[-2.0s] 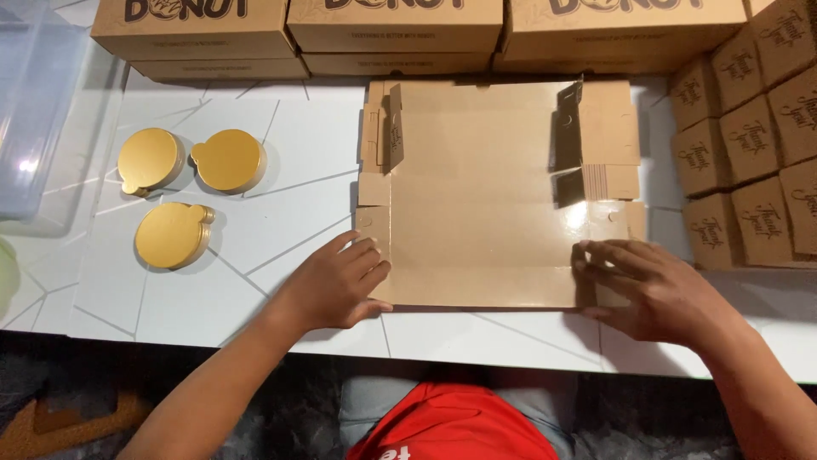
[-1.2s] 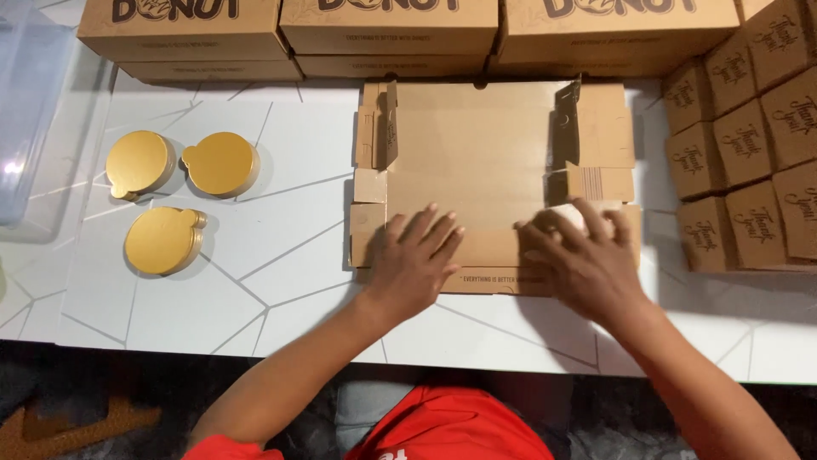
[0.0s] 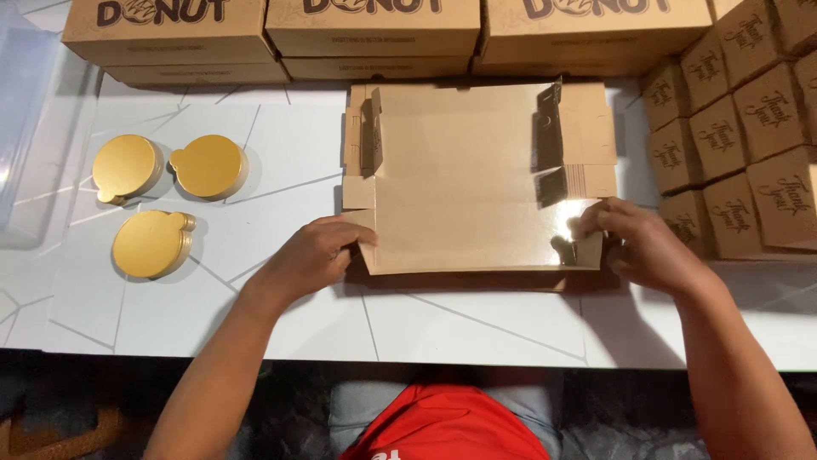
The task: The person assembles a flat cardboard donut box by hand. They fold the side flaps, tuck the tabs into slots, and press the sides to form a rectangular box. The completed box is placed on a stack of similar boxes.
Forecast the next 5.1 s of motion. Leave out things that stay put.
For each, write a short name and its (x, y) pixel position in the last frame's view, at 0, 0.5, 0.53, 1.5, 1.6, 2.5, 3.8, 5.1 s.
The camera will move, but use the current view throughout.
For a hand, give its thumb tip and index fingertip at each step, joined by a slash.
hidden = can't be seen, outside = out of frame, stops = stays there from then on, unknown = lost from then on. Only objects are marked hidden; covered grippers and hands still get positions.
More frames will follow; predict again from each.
brown cardboard donut box: (470, 179) (468, 183) (468, 183) (470, 176) (470, 178) (468, 179) (451, 178) (446, 172)
left hand: (334, 250)/(372, 244) (349, 259)/(381, 235) (349, 261)/(380, 234) (346, 249)/(335, 221) (353, 250)/(343, 220) (369, 250)/(357, 224) (384, 290)/(365, 260) (550, 223)/(555, 229)
right hand: (626, 256)/(577, 236) (458, 268)/(449, 263) (447, 268)/(435, 260) (387, 246)/(381, 249) (388, 245)/(377, 249) (385, 243)/(372, 246) (561, 262)/(549, 247) (600, 231)/(601, 220)

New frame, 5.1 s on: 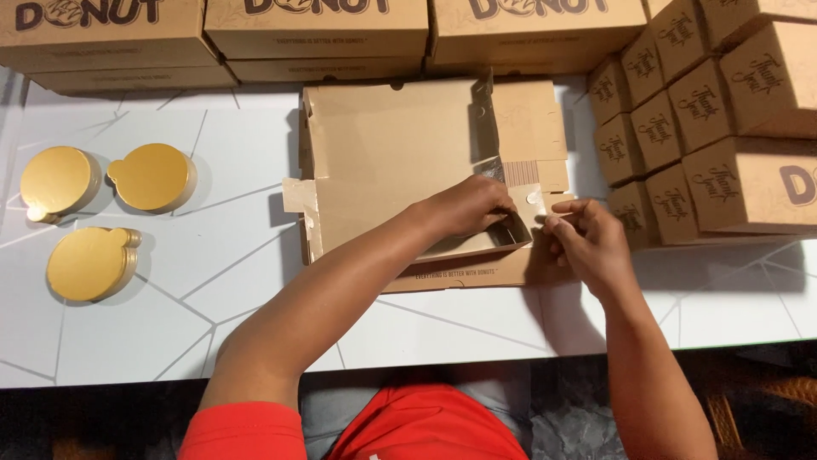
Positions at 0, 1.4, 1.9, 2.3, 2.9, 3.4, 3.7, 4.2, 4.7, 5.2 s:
left hand: (508, 217)/(513, 223) (500, 221)/(517, 225) (504, 220)/(518, 222) (504, 222)/(503, 224) (471, 231)/(477, 232) (342, 277)/(341, 259) (351, 265)/(344, 264) (349, 270)/(338, 233) (338, 228)/(319, 214) (324, 231)/(315, 228)
right hand: (554, 222)/(555, 212) (538, 209)/(546, 188) (533, 219)/(546, 201) (525, 220)/(537, 207) (518, 267)/(513, 211) (532, 258)/(515, 236) (515, 257)/(520, 237) (510, 260)/(514, 215) (429, 286)/(417, 230) (446, 266)/(438, 227)

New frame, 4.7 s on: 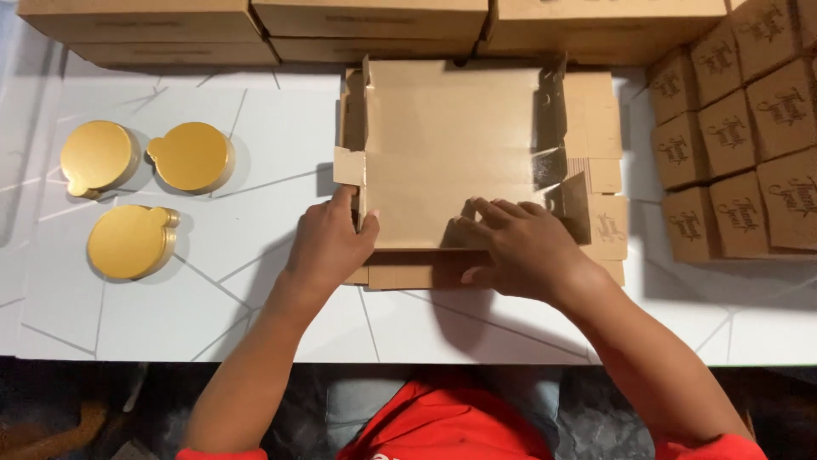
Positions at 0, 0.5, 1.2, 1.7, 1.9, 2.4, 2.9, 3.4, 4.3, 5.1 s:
brown cardboard donut box: (460, 158) (460, 159) (465, 158) (467, 160) (462, 160) (491, 185) (494, 194) (492, 192) (496, 188) (497, 188)
left hand: (375, 215)/(355, 199) (362, 218)/(351, 214) (361, 200)/(356, 171) (393, 114)/(350, 110) (373, 122)/(358, 108) (378, 184)/(381, 158) (365, 190)/(379, 182) (363, 186)/(377, 179) (379, 179)/(373, 154) (383, 181)/(364, 145)
right hand: (466, 280)/(456, 222) (483, 261)/(477, 220) (444, 257)/(433, 224) (441, 260)/(431, 220) (444, 258)/(429, 220) (457, 258)/(449, 222) (409, 202)/(427, 223) (375, 193)/(397, 188) (390, 185)/(398, 190) (395, 186)/(393, 180)

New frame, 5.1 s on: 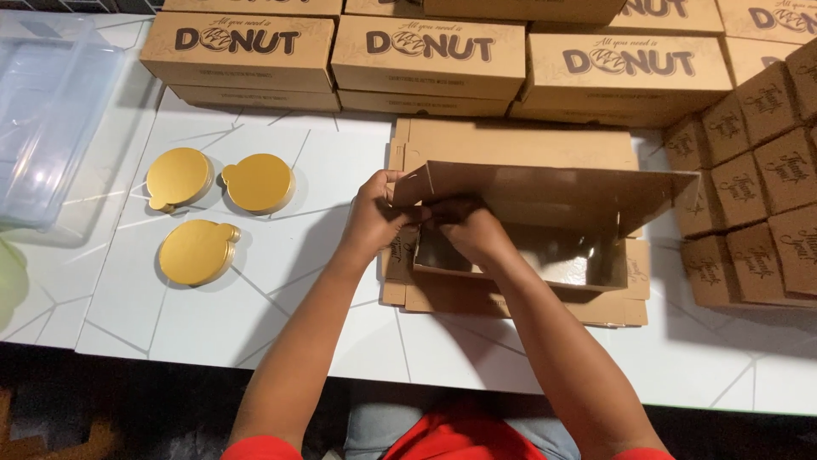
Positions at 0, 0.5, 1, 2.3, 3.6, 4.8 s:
brown cardboard donut box: (526, 225) (527, 236) (523, 239) (514, 249) (479, 192) (478, 225)
left hand: (422, 213)/(407, 181) (423, 218)/(418, 209) (427, 218)/(417, 212) (422, 279)/(426, 280) (561, 215)/(553, 218) (570, 222)/(553, 220)
right hand: (433, 217)/(430, 213) (441, 256)/(468, 254) (458, 269)/(462, 258) (551, 297)/(545, 288) (601, 157)/(591, 156) (582, 209)/(581, 205)

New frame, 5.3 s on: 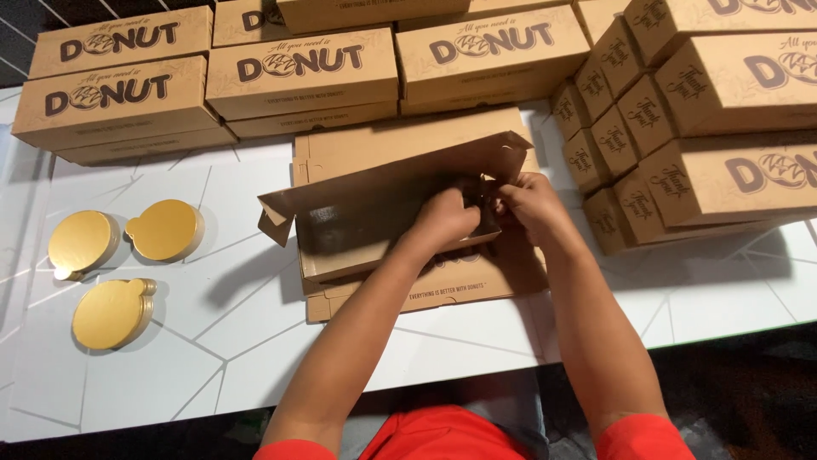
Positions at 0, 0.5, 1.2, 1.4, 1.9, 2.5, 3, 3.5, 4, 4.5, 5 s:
brown cardboard donut box: (398, 208) (400, 218) (399, 225) (395, 222) (404, 223) (415, 228) (419, 225) (418, 221) (417, 218) (413, 213) (418, 220)
left hand: (492, 217)/(475, 218) (487, 203)/(473, 178) (471, 218)/(461, 208) (431, 232)/(425, 227) (457, 245)/(442, 249) (347, 279)/(343, 278) (344, 257)/(334, 245) (311, 251)/(320, 263) (312, 244)/(303, 239) (321, 235)/(316, 230) (316, 248)/(313, 247)
right hand: (496, 194)/(492, 192) (495, 187)/(491, 188) (492, 200)/(479, 188) (501, 227)/(486, 215) (487, 247)/(492, 227) (481, 244)/(507, 208) (493, 235)/(501, 225) (500, 209)/(509, 189) (500, 194)/(508, 198) (499, 190)/(505, 195) (504, 216)/(510, 202)

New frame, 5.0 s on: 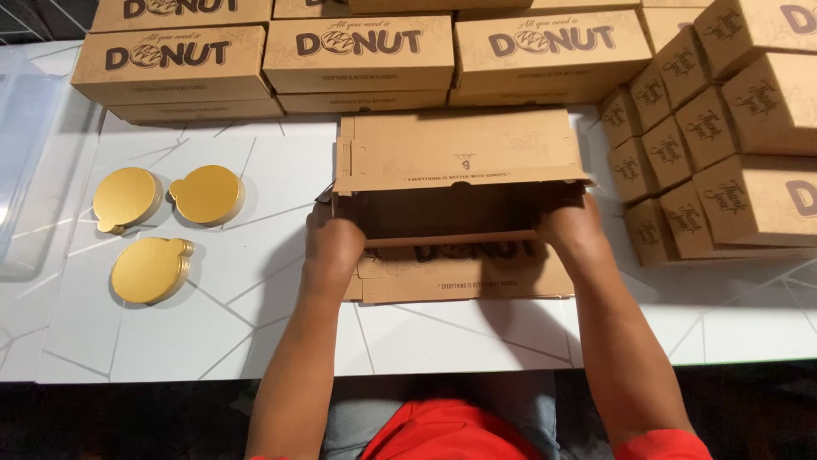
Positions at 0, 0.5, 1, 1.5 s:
brown cardboard donut box: (453, 211) (463, 212) (455, 203) (438, 177)
left hand: (349, 228)/(345, 227) (344, 237)/(334, 233) (340, 195)/(366, 174) (354, 167)/(356, 149)
right hand: (541, 216)/(547, 203) (574, 245)/(578, 226) (558, 155)/(580, 150) (450, 121)/(448, 108)

